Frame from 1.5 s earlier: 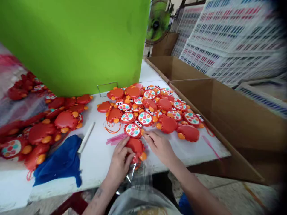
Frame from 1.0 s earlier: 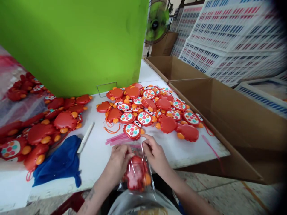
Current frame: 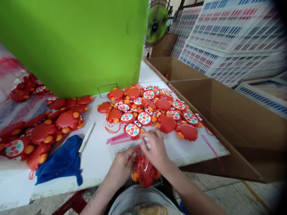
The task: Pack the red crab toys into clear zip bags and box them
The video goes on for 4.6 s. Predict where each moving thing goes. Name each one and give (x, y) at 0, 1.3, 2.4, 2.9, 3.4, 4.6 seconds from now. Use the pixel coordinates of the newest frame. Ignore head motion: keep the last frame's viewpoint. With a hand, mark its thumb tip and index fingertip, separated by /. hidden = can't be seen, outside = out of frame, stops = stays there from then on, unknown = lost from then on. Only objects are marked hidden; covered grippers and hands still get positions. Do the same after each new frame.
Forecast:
red crab toy: (145, 170) (141, 163) (141, 163) (245, 100) hidden hidden
red crab toy: (187, 131) (187, 131) (187, 131) (187, 131) (205, 128) (165, 139)
clear plastic bag: (144, 166) (138, 163) (139, 162) (245, 99) hidden hidden
left hand: (137, 153)/(143, 153) (132, 149)/(132, 149) (126, 149)/(123, 157) (133, 151)/(130, 156) (128, 148)/(125, 147) (132, 150)/(131, 151)
right hand: (147, 140)/(142, 137) (184, 141)/(177, 136) (150, 146)/(146, 141) (216, 126)/(232, 118) (206, 128)/(218, 124) (171, 137)/(171, 125)

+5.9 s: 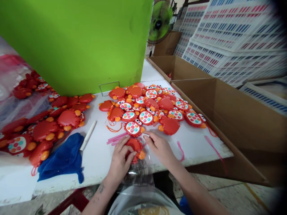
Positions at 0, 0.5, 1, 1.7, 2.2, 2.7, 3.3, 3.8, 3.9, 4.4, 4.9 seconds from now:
red crab toy: (135, 149) (139, 170) (141, 168) (144, 166) (143, 163) (141, 161) (142, 160) (239, 102) (225, 117) hidden hidden
red crab toy: (170, 125) (170, 125) (170, 125) (170, 125) (170, 125) (170, 125) (170, 125) (170, 125) (169, 124) (174, 122) (150, 137)
clear plastic bag: (137, 170) (138, 164) (140, 163) (144, 165) (143, 162) (140, 160) (140, 159) (238, 101) (226, 117) hidden hidden
pink peel-off strip: hidden hidden hidden (159, 136) (182, 145) (186, 145) stops
left hand: (133, 152)/(133, 153) (133, 153)/(132, 152) (133, 151)/(135, 150) (133, 148)/(135, 146) (133, 149)/(134, 150) (128, 147)/(131, 144) (125, 146)/(121, 158) (132, 148)/(130, 155) (131, 148)/(130, 150) (130, 147)/(131, 148) (132, 152)/(136, 145)
right hand: (144, 139)/(140, 134) (144, 140)/(141, 134) (146, 142)/(141, 136) (171, 131)/(169, 129) (197, 134)/(192, 126) (153, 143)/(150, 142) (152, 142)/(148, 135) (184, 125)/(194, 114) (171, 128)/(184, 117) (182, 127)/(184, 124) (162, 136)/(157, 128)

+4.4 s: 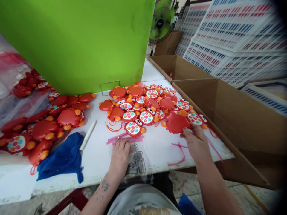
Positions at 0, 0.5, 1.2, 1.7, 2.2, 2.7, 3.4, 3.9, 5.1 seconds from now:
red crab toy: (176, 122) (152, 138) (134, 150) (136, 147) (137, 154) (141, 164) (142, 166) (141, 159) (152, 151)
clear plastic bag: (137, 161) (139, 164) (137, 171) (136, 169) (139, 167) (139, 161) (141, 166) (141, 159) (150, 152)
pink peel-off strip: hidden hidden hidden hidden hidden hidden hidden (178, 138) (189, 138)
left hand: (130, 147)/(131, 148) (133, 152)/(137, 145) (134, 150)/(133, 151) (130, 152)/(127, 153) (131, 153)/(126, 157) (123, 144)/(117, 134) (135, 149)/(140, 140) (128, 145)/(129, 141) (118, 142)/(120, 141)
right hand: (183, 127)/(186, 124) (163, 136)/(158, 129) (134, 140)/(128, 136) (148, 145)/(142, 135) (148, 143)/(144, 131) (153, 139)/(151, 128) (137, 145)/(127, 135) (189, 132)/(187, 130) (161, 139)/(160, 141)

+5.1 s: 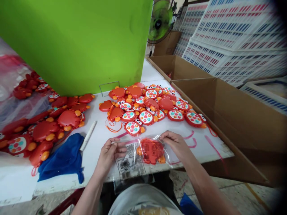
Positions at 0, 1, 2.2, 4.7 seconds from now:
red crab toy: (151, 150) (144, 154) (145, 157) hidden
clear plastic bag: (149, 152) (143, 153) (144, 157) hidden
left hand: (118, 142)/(120, 141) (131, 142)/(130, 145) (129, 144)/(131, 139) (129, 145)/(125, 146)
right hand: (161, 139)/(160, 140) (156, 141)/(150, 135) (158, 139)/(155, 136) unknown

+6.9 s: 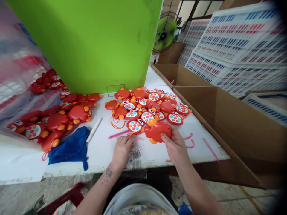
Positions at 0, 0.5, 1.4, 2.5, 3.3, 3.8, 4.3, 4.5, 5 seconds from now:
red crab toy: (158, 131) (155, 137) (134, 142) (139, 152) (140, 153) (139, 152) stops
clear plastic bag: (136, 156) (137, 156) (136, 159) (138, 150) stops
pink peel-off strip: hidden hidden hidden hidden (160, 130) (174, 133) (191, 135) (184, 139) (184, 139)
left hand: (134, 144)/(133, 146) (133, 143)/(132, 134) (135, 143)/(135, 143) (130, 140)/(131, 142) (129, 139)/(130, 138) (130, 139)/(129, 143) stops
right hand: (162, 134)/(164, 126) (159, 138)/(158, 129) (134, 133)/(129, 130) (145, 135)/(142, 128) (173, 128)/(170, 128) (183, 126)/(179, 120) (200, 127)/(195, 121) (217, 132)/(221, 120) (166, 132)/(163, 132)

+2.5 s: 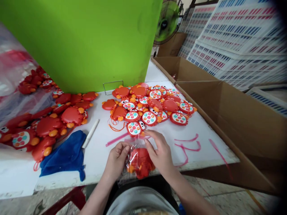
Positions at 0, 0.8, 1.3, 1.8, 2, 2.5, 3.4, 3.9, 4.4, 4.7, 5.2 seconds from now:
red crab toy: (141, 162) (142, 162) (141, 161) (140, 159) (140, 159) (140, 159) (137, 156) (207, 108) hidden hidden hidden
red crab toy: (134, 128) (134, 128) (134, 128) (134, 128) (134, 128) (134, 128) (134, 128) (134, 128) (134, 130) (148, 132) (150, 135)
clear plastic bag: (139, 159) (141, 160) (140, 161) (139, 159) (139, 159) (139, 159) (135, 155) (211, 108) hidden hidden hidden
pink peel-off strip: hidden (164, 133) (180, 136) (199, 139) (192, 145) stops
left hand: (130, 147)/(132, 148) (129, 145)/(130, 143) (130, 146)/(130, 148) (129, 145)/(129, 148) (129, 146)/(129, 148) (129, 145)/(128, 147) (120, 147)/(119, 150) (127, 144)/(128, 154) (126, 148)/(125, 145) (128, 146)/(124, 146) (132, 150)/(130, 136)
right hand: (147, 141)/(144, 133) (177, 129)/(174, 129) (190, 129)/(185, 121) (206, 127)/(200, 121) (227, 134)/(233, 121) (170, 136)/(167, 135) (155, 137)/(152, 138) (232, 128)/(230, 129) (133, 138)/(132, 130) (148, 139)/(149, 126) (153, 141)/(157, 126)

